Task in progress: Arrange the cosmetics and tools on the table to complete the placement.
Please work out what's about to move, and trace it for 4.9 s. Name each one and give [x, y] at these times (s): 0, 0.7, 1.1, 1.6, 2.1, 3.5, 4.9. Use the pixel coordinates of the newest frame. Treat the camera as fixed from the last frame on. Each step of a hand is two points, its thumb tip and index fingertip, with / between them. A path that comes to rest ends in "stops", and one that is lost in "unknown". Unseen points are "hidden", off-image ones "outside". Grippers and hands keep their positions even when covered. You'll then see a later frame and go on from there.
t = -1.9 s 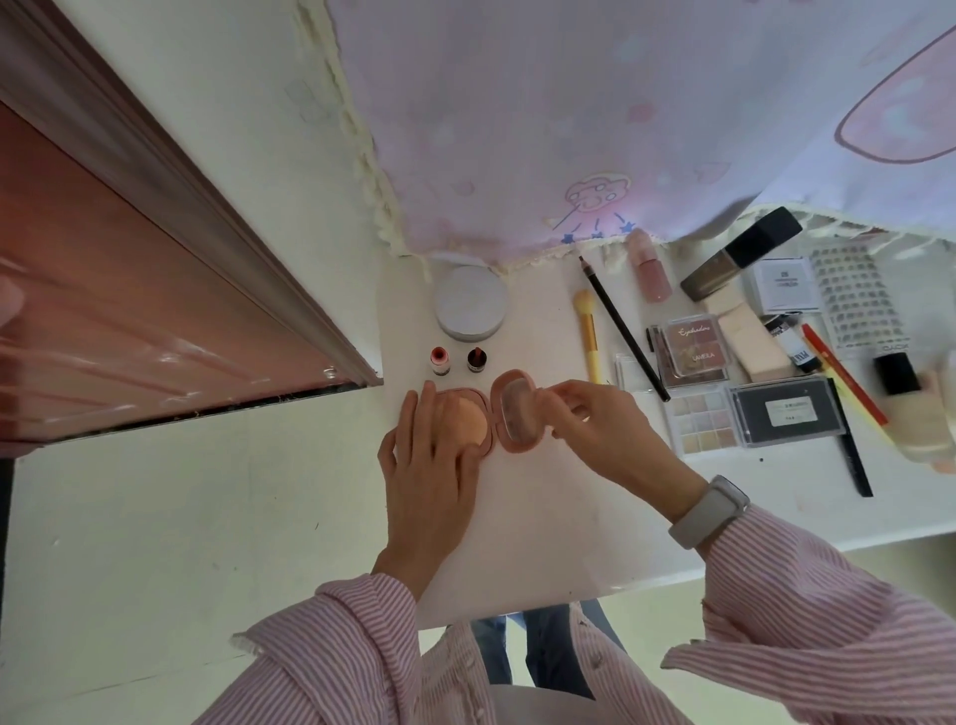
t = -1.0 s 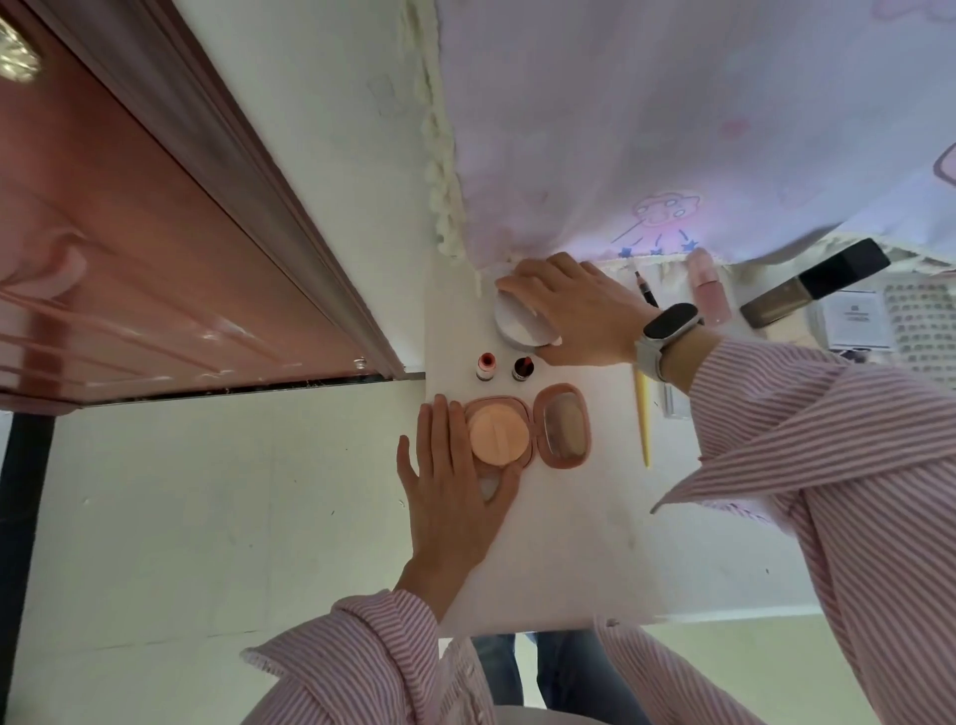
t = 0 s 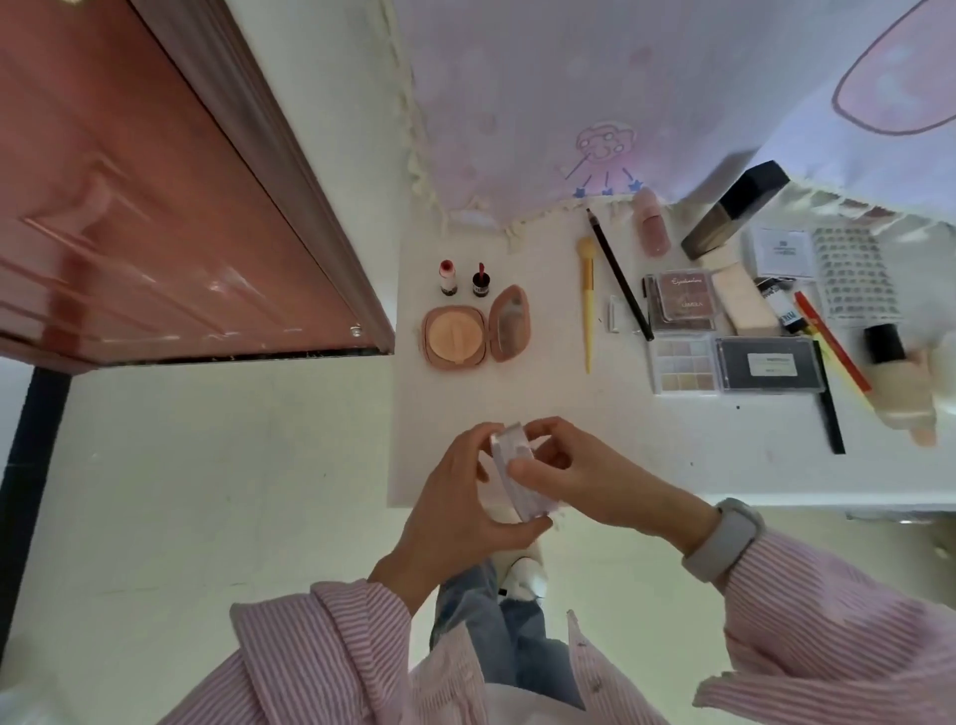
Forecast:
round white powder jar: [511, 475] [459, 447] [469, 446] [471, 457] [470, 439] [434, 416] [433, 415]
round translucent jar lid: [523, 469] [474, 442] [486, 438] [495, 455] [497, 432] [504, 412] [504, 412]
yellow makeup brush: [587, 302] [587, 302] [587, 302] [587, 302] [587, 302] [581, 299] [474, 263]
left hand: [552, 522]/[516, 431] [503, 483]/[465, 401] [509, 484]/[470, 401] [510, 491]/[485, 412] [506, 481]/[478, 404] [456, 452]/[400, 389] [457, 451]/[403, 386]
right hand: [499, 459]/[509, 434] [468, 450]/[468, 379] [455, 422]/[476, 398] [502, 483]/[452, 413] [468, 444]/[488, 384] [586, 352]/[591, 345] [606, 254]/[610, 244]

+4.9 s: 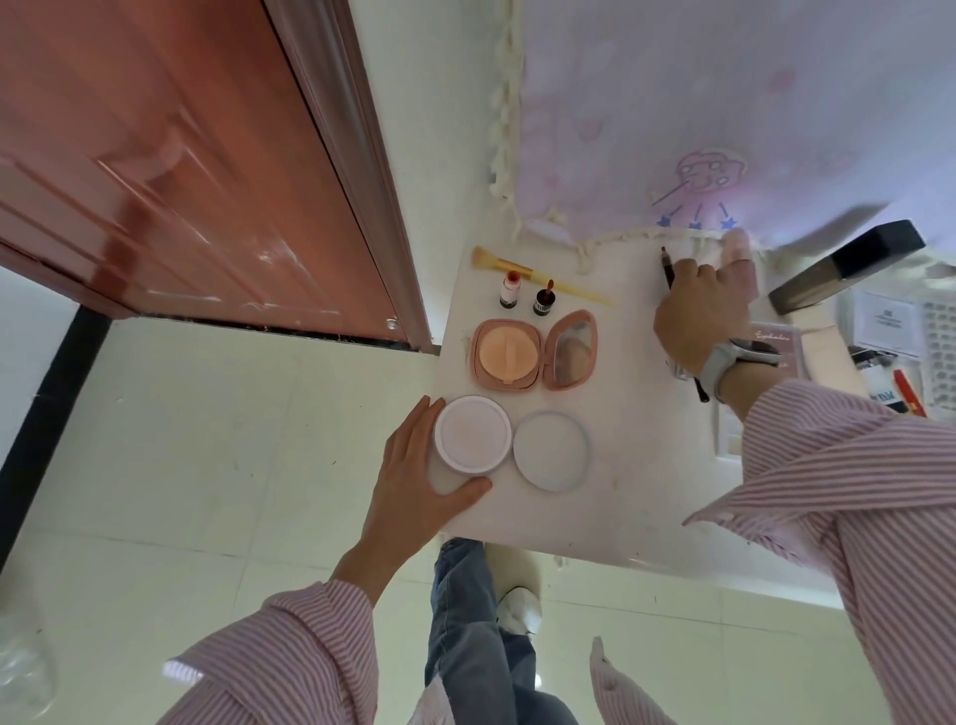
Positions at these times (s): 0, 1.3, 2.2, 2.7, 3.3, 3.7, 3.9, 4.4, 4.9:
black makeup pencil: [681, 321] [836, 495] [628, 426] [639, 418] [619, 408] stops
clear pencil cap: hidden hidden [609, 389] [619, 392] [594, 377] stops
small clear square eyeshadow case: [693, 362] [693, 362] [693, 362] [693, 362] [693, 362] [683, 361] [698, 383] [700, 429] [664, 308]
left hand: [491, 479]/[444, 397] [548, 464]/[553, 510] [605, 404]/[603, 410] [627, 438]/[613, 404] [605, 463]/[601, 413] [618, 456]/[605, 427] [629, 439]/[624, 414] [708, 454]/[678, 387] [690, 401]/[649, 333]
right hand: [684, 292]/[690, 281] [821, 504]/[793, 498] [644, 468]/[642, 444] [663, 444]/[647, 395] [659, 422]/[626, 377] [686, 370]/[688, 327] [688, 389]/[697, 342] [748, 400]/[722, 407] [693, 263]/[672, 273]

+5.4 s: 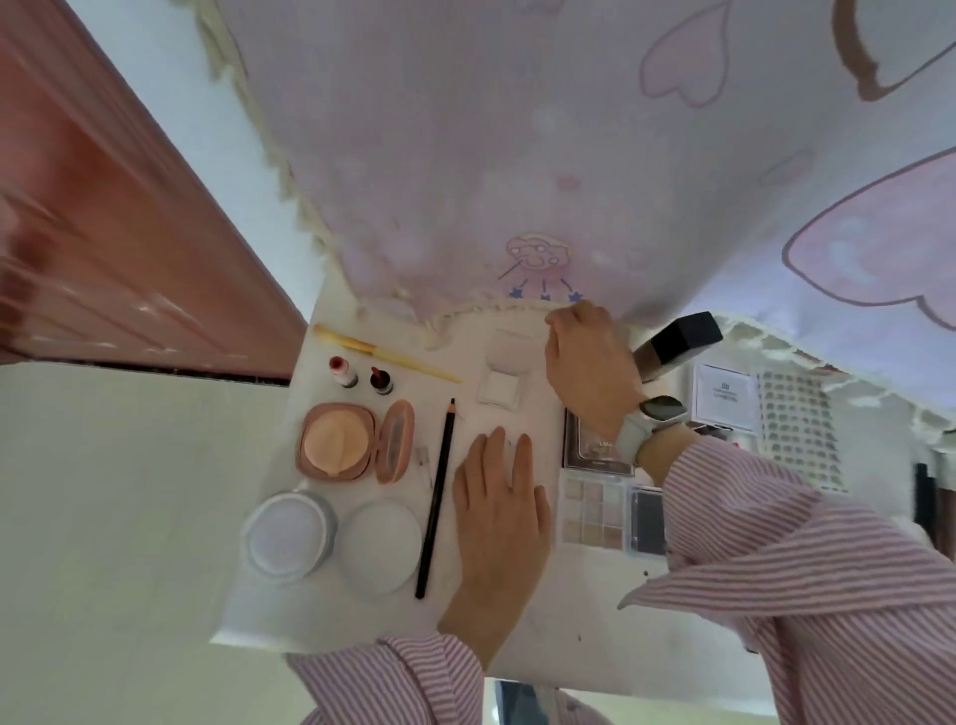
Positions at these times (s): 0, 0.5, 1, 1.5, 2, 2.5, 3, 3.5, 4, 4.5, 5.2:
pink lip gloss bottle: hidden hidden [615, 464] [537, 517] [535, 510] [526, 506] [529, 501] [529, 496] [530, 504] [547, 514] [496, 439]
pink lip gloss applicator cap: [581, 311] [576, 306] [593, 419] [575, 481] [574, 482] [560, 476] [564, 476] [570, 467] [587, 472] [596, 463] [533, 411]
left hand: [537, 490]/[521, 446] [531, 483]/[518, 446] [559, 489]/[560, 461] [558, 521]/[540, 484] [546, 516]/[547, 487] [530, 504]/[535, 489] [538, 497]/[538, 480] [538, 494]/[536, 477] [543, 502]/[543, 487] [550, 508]/[555, 514] [507, 439]/[503, 437]
right hand: [559, 332]/[552, 321] [567, 350]/[563, 340] [589, 447]/[576, 441] [550, 489]/[560, 484] [563, 468]/[563, 495] [544, 466]/[540, 478] [540, 459]/[537, 470] [553, 474]/[547, 467] [565, 489]/[566, 478] [598, 461]/[566, 450] [529, 410]/[519, 396]

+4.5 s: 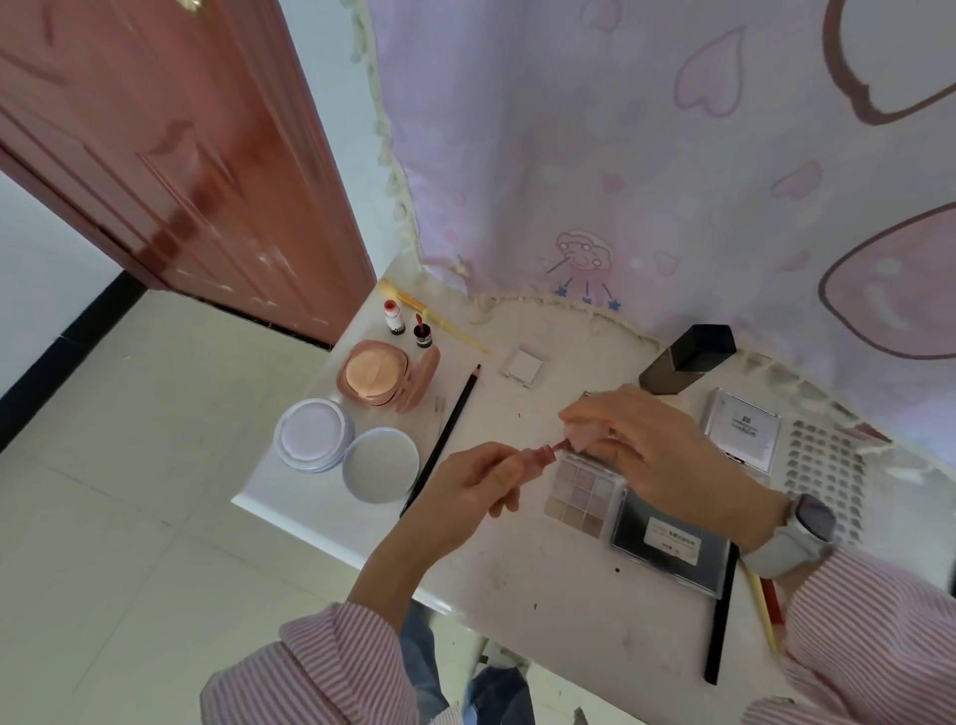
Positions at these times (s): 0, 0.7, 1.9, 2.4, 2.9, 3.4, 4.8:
pink lip gloss bottle: [526, 462] [504, 400] [514, 371] stops
pink lip gloss applicator cap: [584, 433] [545, 388] [535, 376] stops
glass foundation bottle: [662, 375] [662, 375] [662, 375] [657, 375] [626, 408] [540, 509] [509, 500]
black square foundation cap: [704, 347] [704, 347] [704, 347] [689, 347] [716, 387] [612, 482] [632, 446]
left hand: [529, 454]/[535, 469] [513, 402]/[511, 403] [498, 395]/[483, 355] [512, 467]/[510, 446] [588, 480]/[546, 407] [574, 525]/[543, 492] [537, 525]/[510, 520]
right hand: [585, 430]/[559, 414] [541, 384]/[536, 373] [538, 384]/[553, 360] [666, 359]/[687, 317] [666, 391]/[713, 344] [573, 463]/[583, 468] [626, 400]/[616, 425]

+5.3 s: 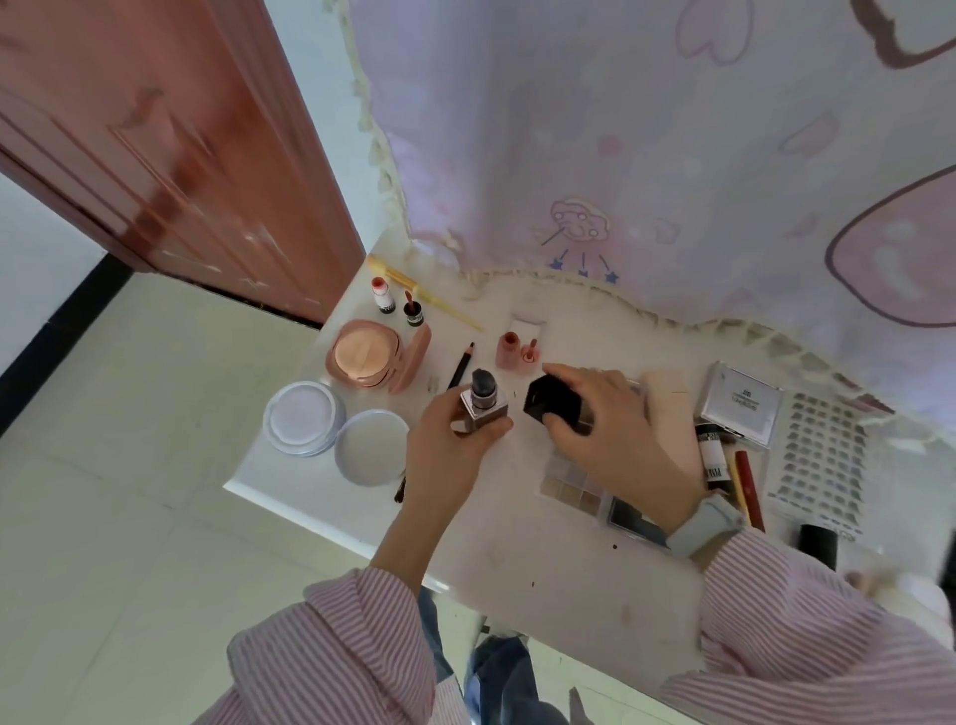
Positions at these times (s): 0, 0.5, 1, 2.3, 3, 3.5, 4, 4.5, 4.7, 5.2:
glass foundation bottle: [481, 408] [497, 374] stops
black square foundation cap: [553, 399] [532, 386] stops
four-color eyeshadow palette: [609, 407] [607, 408] [605, 408] [497, 512] [489, 465] [485, 432] stops
left hand: [509, 414]/[494, 391] [474, 392]/[487, 347] [500, 474]/[493, 418] [480, 494]/[502, 491] [453, 436]/[476, 450] [481, 436]/[466, 401] [489, 492]/[475, 442] [498, 527]/[476, 483] stops
right hand: [545, 409]/[541, 358] [537, 411]/[545, 375] [592, 433]/[600, 373] [495, 537]/[475, 477] [553, 438]/[535, 423] [549, 427]/[543, 410] [614, 411]/[605, 384] [586, 418]/[581, 374] [595, 413]/[586, 373] [597, 425]/[597, 359]

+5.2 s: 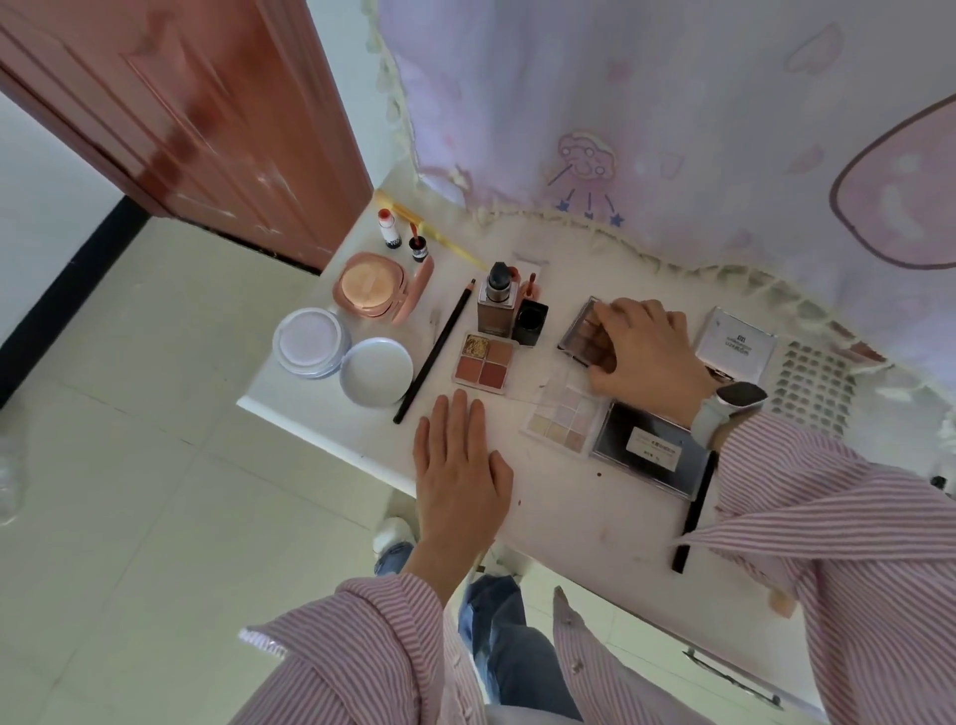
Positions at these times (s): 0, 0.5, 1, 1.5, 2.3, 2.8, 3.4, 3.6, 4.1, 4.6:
nine-color brown eyeshadow palette: [595, 336] [521, 450] outside outside [474, 490] [438, 434] [438, 442] stops
clear palette with pale shades: [565, 414] [565, 414] [565, 414] [565, 414] [565, 414] [565, 414] [561, 416] [562, 418] [609, 431] [593, 515]
left hand: [489, 451]/[470, 415] [482, 386]/[537, 396] outside/[338, 630] outside [418, 460]/[450, 469] [432, 439]/[407, 417] [470, 500]/[401, 458] [470, 499]/[399, 460] [451, 488]/[457, 467] [544, 513]/[588, 435]
right hand: [590, 362]/[595, 300] [506, 509]/[496, 390] outside outside [551, 479]/[548, 472] [509, 448]/[504, 457] [551, 441]/[581, 368] [559, 440]/[581, 367] [607, 481]/[598, 385] [642, 569]/[605, 486]

